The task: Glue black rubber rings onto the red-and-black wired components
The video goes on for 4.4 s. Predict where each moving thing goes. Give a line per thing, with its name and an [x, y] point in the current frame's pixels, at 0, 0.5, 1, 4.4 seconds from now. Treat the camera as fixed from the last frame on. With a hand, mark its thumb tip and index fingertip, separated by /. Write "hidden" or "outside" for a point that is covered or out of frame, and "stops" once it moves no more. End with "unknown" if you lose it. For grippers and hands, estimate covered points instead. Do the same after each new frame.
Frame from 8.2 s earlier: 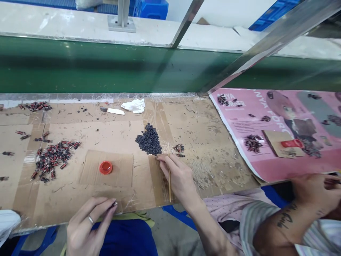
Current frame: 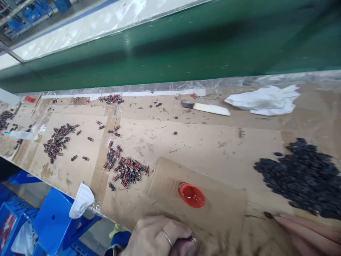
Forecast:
red-and-black wired component: [190, 240] [194, 241] [198, 241] hidden
black rubber ring: hidden [267, 210] [264, 224] hidden

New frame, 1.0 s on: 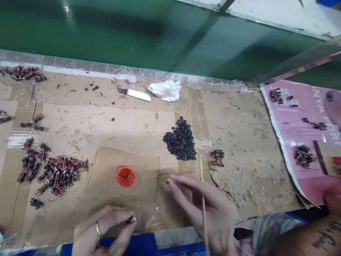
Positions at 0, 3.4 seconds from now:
thin wooden stick: [204, 206] [194, 202]
left hand: [135, 223]/[135, 217] [79, 216]/[91, 206]
right hand: [170, 187]/[168, 182] [139, 181]/[132, 189]

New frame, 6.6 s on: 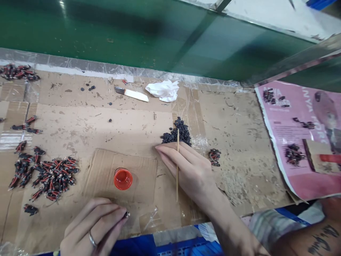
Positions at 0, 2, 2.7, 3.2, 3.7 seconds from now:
thin wooden stick: [177, 165] [242, 182] [211, 208] [186, 201] [191, 178]
red-and-black wired component: [126, 215] [205, 159] hidden hidden hidden
red-and-black wired component: hidden hidden [65, 187] [94, 201] [119, 214]
left hand: [128, 224]/[128, 213] [79, 183]/[79, 171] [72, 189]/[75, 179] unknown
right hand: [162, 154]/[156, 150] [217, 162]/[212, 155] [159, 194]/[138, 193] [132, 183]/[131, 193] [169, 179]/[153, 192]

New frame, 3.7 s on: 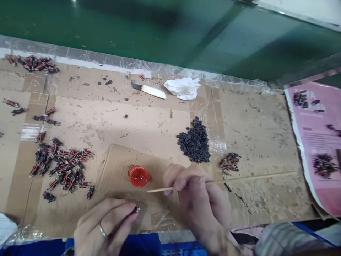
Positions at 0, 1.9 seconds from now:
thin wooden stick: [221, 181] [199, 160]
right hand: [194, 180]/[174, 192] [183, 144]/[176, 143]

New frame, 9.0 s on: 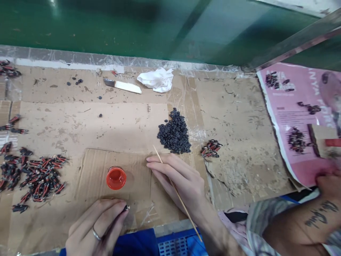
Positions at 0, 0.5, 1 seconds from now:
thin wooden stick: [177, 194] [201, 198] [209, 221]
red-and-black wired component: [126, 208] [127, 214] [136, 222]
black rubber ring: [147, 162] [165, 163] [161, 185]
left hand: [125, 218]/[127, 204] [127, 223]/[128, 211] [139, 228]/[139, 219]
right hand: [154, 169]/[148, 167] [174, 172]/[169, 169] [165, 188]/[164, 190]

